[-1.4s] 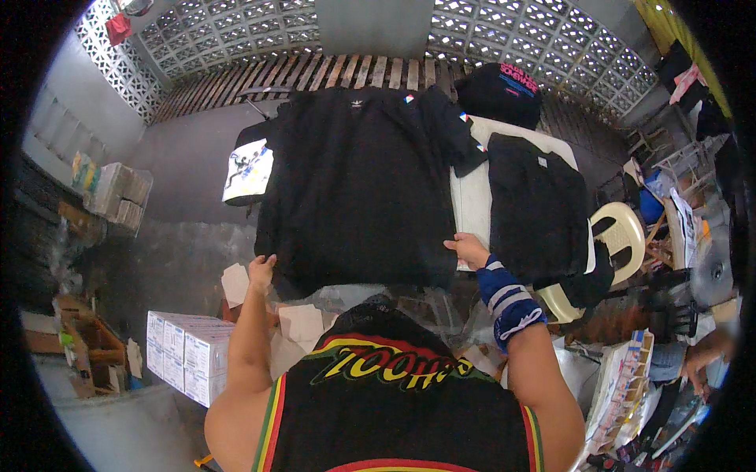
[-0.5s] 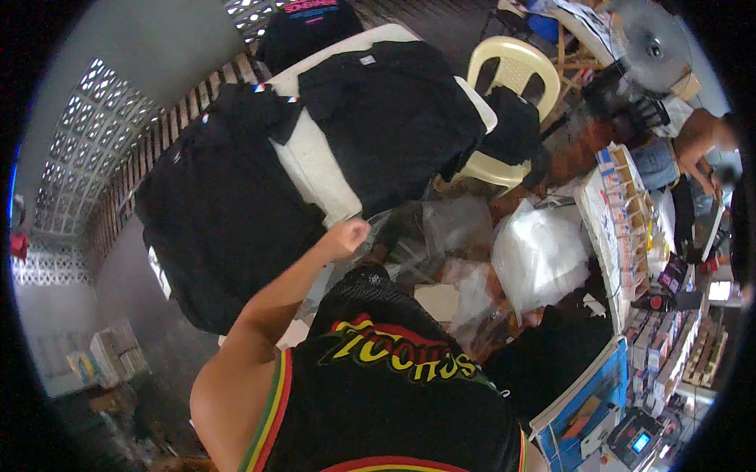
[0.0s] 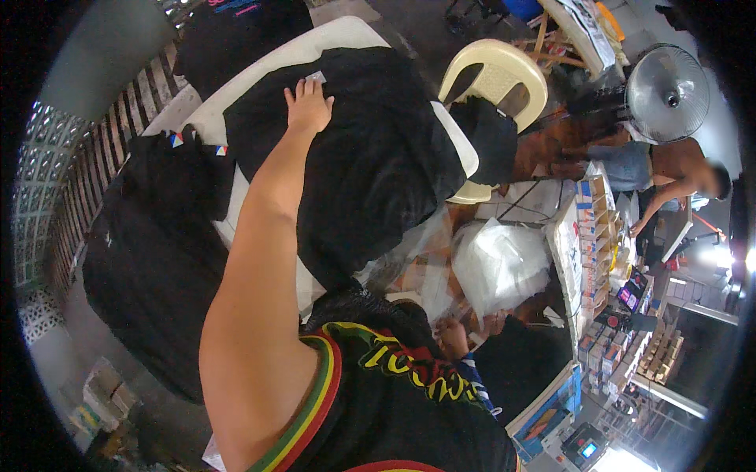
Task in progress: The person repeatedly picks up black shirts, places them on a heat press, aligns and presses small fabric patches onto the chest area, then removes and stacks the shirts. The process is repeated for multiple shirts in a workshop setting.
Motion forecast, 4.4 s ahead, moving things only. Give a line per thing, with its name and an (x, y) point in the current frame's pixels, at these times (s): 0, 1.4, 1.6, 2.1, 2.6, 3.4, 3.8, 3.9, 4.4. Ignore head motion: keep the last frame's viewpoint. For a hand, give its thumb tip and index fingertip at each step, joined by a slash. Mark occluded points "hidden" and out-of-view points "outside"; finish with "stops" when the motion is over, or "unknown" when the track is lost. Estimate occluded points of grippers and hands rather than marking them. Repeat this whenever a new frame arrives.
black T-shirt with white logo: (348, 159) (348, 159) (348, 159) (348, 159) (348, 159) (348, 159) (348, 159) (337, 179) (347, 183)
small clear transfer film: (317, 78) (331, 135) (331, 135) (327, 135) (329, 134) hidden hidden hidden hidden
left hand: (328, 101)/(318, 81) (338, 170)/(327, 146) (337, 170)/(327, 145) (332, 168)/(322, 147) (332, 168)/(322, 148) (338, 149)/(338, 136) (426, 136)/(431, 127) (431, 153)/(435, 141) (391, 153)/(388, 131)
right hand: (436, 324)/(435, 325) (331, 144)/(346, 144) (332, 143)/(346, 143) (331, 142)/(326, 132) (333, 132)/(329, 123) (521, 255)/(529, 254) (446, 290)/(449, 285) (437, 309)/(437, 306) (446, 316)/(447, 313)

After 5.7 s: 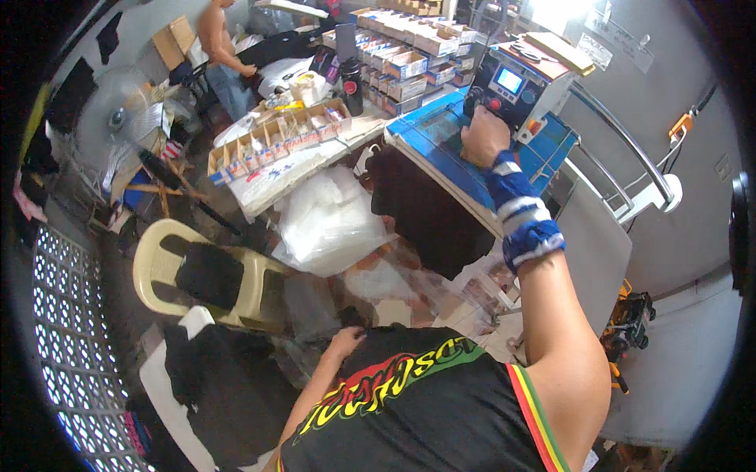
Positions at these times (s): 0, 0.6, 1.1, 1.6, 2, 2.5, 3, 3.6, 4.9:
black T-shirt with film-covered label: (428, 215) (428, 215) (428, 215) (428, 215) (428, 215) (439, 198) (454, 215) (510, 288) (447, 209)
blue and white heat press head: (490, 124) (546, 155) (598, 215) (603, 217) (597, 221) (607, 221) (588, 170) stops
small orange rubber pad: hidden hidden hidden hidden (538, 156) (581, 253) stops
left hand: (360, 331)/(357, 323) (336, 248)/(336, 253) (416, 125)/(414, 128) (467, 146)/(464, 142) (531, 144)/(533, 149) (444, 120)/(455, 116) (428, 140)/(431, 137) (420, 165)/(432, 168) (389, 114)/(386, 120)
right hand: (468, 127)/(479, 117) (554, 188)/(568, 207) (608, 252)/(614, 271) (606, 254)/(612, 265) (603, 244)/(611, 257) (607, 253)/(610, 266) (445, 142)/(434, 148) (474, 111)/(481, 111) (542, 217)/(539, 216)

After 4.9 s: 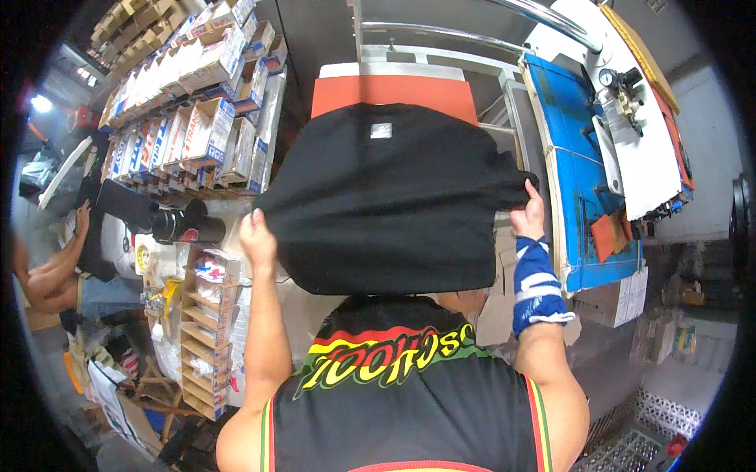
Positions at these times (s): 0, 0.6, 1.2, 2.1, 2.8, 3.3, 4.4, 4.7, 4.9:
black T-shirt with film-covered label: (390, 201) (379, 202) (383, 203) (294, 202) (303, 148) (335, 98) (342, 95) (350, 154) (354, 154)
left hand: (256, 211)/(261, 216) (469, 210)/(462, 209) (471, 232)/(468, 223) (212, 141)/(218, 138) (258, 100)/(257, 108) (294, 127)/(300, 118) (309, 96)/(306, 98) (326, 195)/(329, 193) (331, 189)/(337, 183)
right hand: (525, 180)/(517, 174) (462, 226)/(473, 235) (455, 197)/(447, 192) (393, 119)/(363, 127) (371, 79)/(372, 92) (414, 131)/(410, 126) (416, 72)/(415, 66) (414, 193)/(410, 192) (412, 205)/(405, 201)

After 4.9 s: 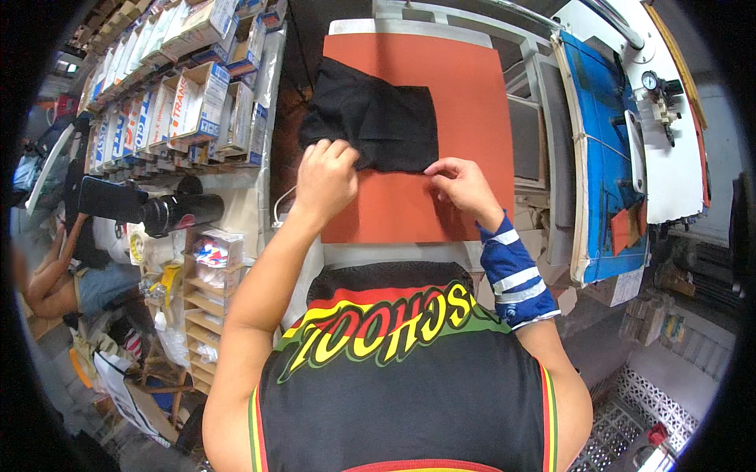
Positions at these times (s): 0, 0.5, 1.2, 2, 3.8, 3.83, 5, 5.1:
Philippine flag patch: hidden hidden hidden hidden (399, 261) (400, 260) (397, 148) (398, 147)
left hand: (347, 163)/(354, 156) (392, 157)/(385, 134) (384, 163)/(385, 130) (392, 165)/(393, 127) (378, 262)/(378, 260) (379, 258)/(379, 256) (395, 158)/(399, 139) (394, 157)/(398, 139)
right hand: (434, 180)/(427, 175) (416, 86)/(423, 82) (429, 169)/(438, 173) (431, 170)/(429, 153) (391, 245)/(387, 246) (393, 244)/(391, 242) (423, 182)/(421, 168) (423, 175)/(421, 161)

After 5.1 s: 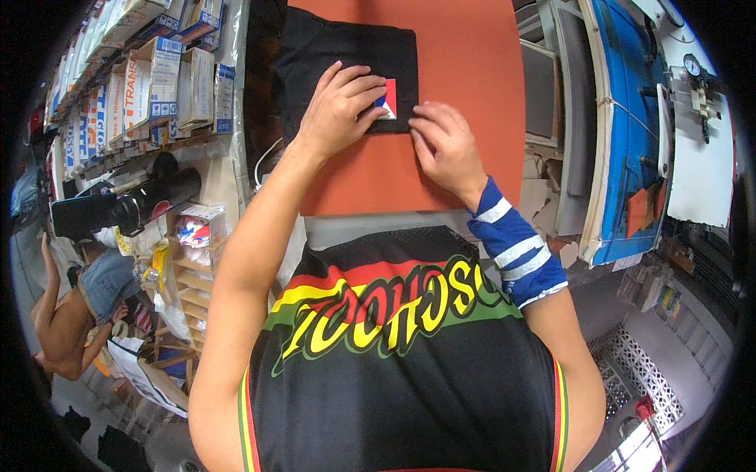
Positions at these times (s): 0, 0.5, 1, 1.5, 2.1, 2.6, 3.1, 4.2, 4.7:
black T-shirt with film-covered label: (348, 71) (348, 71) (348, 71) (348, 71) (348, 71) (348, 71) (348, 71) (347, 65) (323, 72)
blue and white heat press head: (656, 136) (656, 136) (656, 136) (656, 136) (656, 136) (656, 133) (647, 133) (590, 140) (489, 122)
left hand: (381, 111)/(385, 89) (383, 110)/(385, 89) (382, 111)/(384, 90) (383, 110)/(384, 90) (382, 109)/(385, 88) (382, 102)/(391, 79) (386, 103)/(393, 82) (276, 81)/(275, 73) (283, 82)/(285, 75)

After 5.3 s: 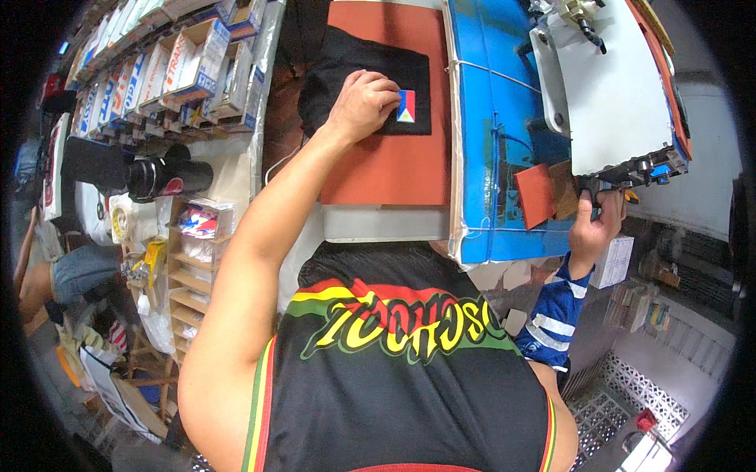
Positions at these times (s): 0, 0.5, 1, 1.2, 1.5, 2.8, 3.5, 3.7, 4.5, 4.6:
black T-shirt with white logo: hidden hidden hidden hidden hidden hidden (404, 411) (404, 411) (429, 410) (433, 418)
blue and white heat press head: (555, 118) (588, 130) (596, 131) (597, 129) (595, 130) (417, 312) (417, 312) (417, 312) hidden hidden
left hand: (393, 105)/(397, 98) (397, 113)/(399, 103) (397, 113)/(397, 103) (400, 106)/(401, 98) (315, 61)/(310, 56) (264, 195)/(269, 193) (381, 412)/(379, 412) (399, 438)/(397, 439) (407, 438)/(405, 434) (399, 446)/(399, 445)
right hand: (587, 191)/(591, 195) (613, 197)/(617, 192) (618, 199)/(623, 192) (618, 198)/(623, 192) (614, 190)/(619, 189) (565, 192)/(627, 176) (362, 391)/(357, 393) (366, 411)/(362, 411) (379, 450)/(378, 452) (397, 448)/(397, 452)

